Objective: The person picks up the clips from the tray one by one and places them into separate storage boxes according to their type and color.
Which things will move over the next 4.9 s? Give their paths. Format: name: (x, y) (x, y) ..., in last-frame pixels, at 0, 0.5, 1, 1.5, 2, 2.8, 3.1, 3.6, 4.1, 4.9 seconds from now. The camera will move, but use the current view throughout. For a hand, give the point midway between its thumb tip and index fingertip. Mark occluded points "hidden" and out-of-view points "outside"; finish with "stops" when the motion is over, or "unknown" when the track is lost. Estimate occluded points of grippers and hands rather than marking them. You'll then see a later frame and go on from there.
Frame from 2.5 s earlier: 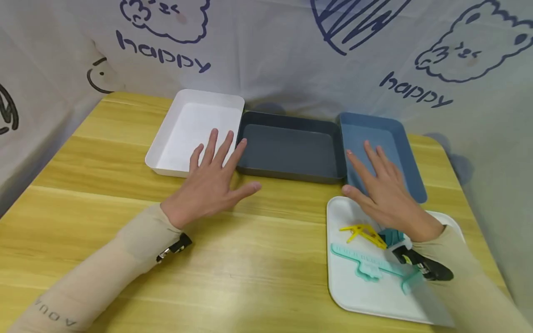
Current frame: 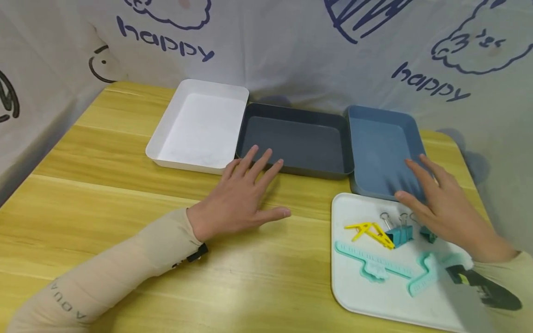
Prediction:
right hand: (393, 176) (405, 177) (415, 180) (422, 182) (431, 187) (438, 196) (438, 199) (443, 205) (443, 214) (452, 227)

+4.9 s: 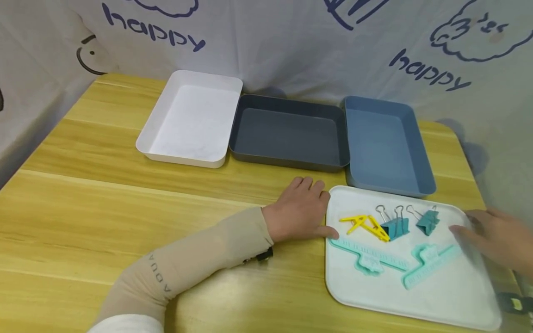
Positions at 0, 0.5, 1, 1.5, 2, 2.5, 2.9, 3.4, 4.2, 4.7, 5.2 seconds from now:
flat white tray: (406, 256) (406, 256) (406, 256) (406, 256) (404, 255) (392, 254) (381, 252) (371, 251) (347, 247) (337, 246) (327, 246)
left hand: (323, 217) (324, 216) (322, 217) (323, 216) (320, 214) (310, 214) (299, 213) (290, 211) (269, 210) (260, 209) (248, 211)

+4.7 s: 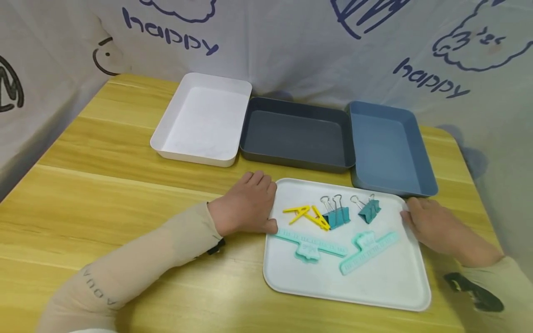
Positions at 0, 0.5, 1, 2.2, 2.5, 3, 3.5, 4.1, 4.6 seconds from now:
flat white tray: (344, 242) (334, 242) (324, 240) (302, 235) (302, 234) (299, 232) (295, 230) stops
left hand: (269, 207) (258, 208) (249, 207) (229, 201) (228, 202) (226, 199) (223, 198) stops
right hand: (398, 212) (389, 210) (381, 208) (364, 204) (363, 203) (361, 202) stops

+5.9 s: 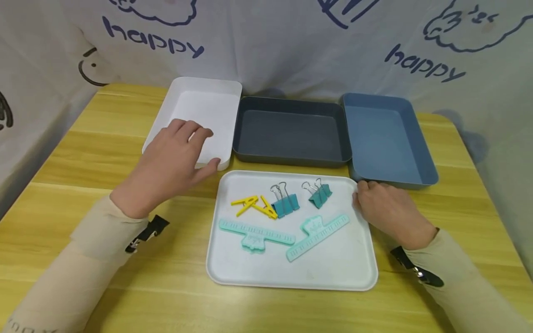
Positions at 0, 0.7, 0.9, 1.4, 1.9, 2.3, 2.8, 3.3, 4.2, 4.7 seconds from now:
left hand: (213, 148) (196, 124) (190, 121) (179, 122) (175, 127) (175, 131) (177, 136) stops

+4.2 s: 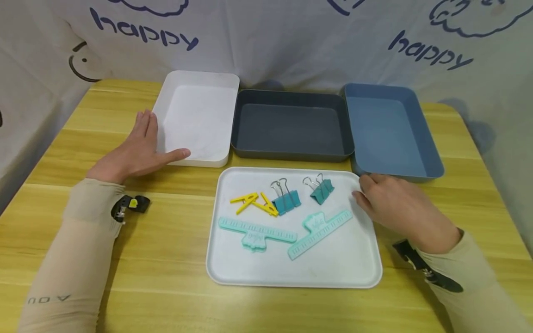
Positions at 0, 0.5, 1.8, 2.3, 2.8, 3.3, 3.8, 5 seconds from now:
right hand: (355, 193) (351, 194) (305, 195) (287, 205) (272, 215) (272, 224) (271, 230) (271, 232)

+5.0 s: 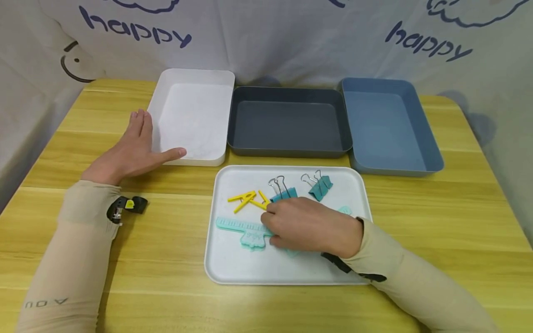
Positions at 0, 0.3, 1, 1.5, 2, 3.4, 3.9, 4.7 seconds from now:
long mint green bag clip: (254, 231) (255, 231) (255, 232) (257, 231) (258, 232) (254, 227) (250, 220) (241, 197)
right hand: (269, 230) (269, 230) (270, 226) (270, 224) (270, 224) (269, 219) (263, 213) (256, 195)

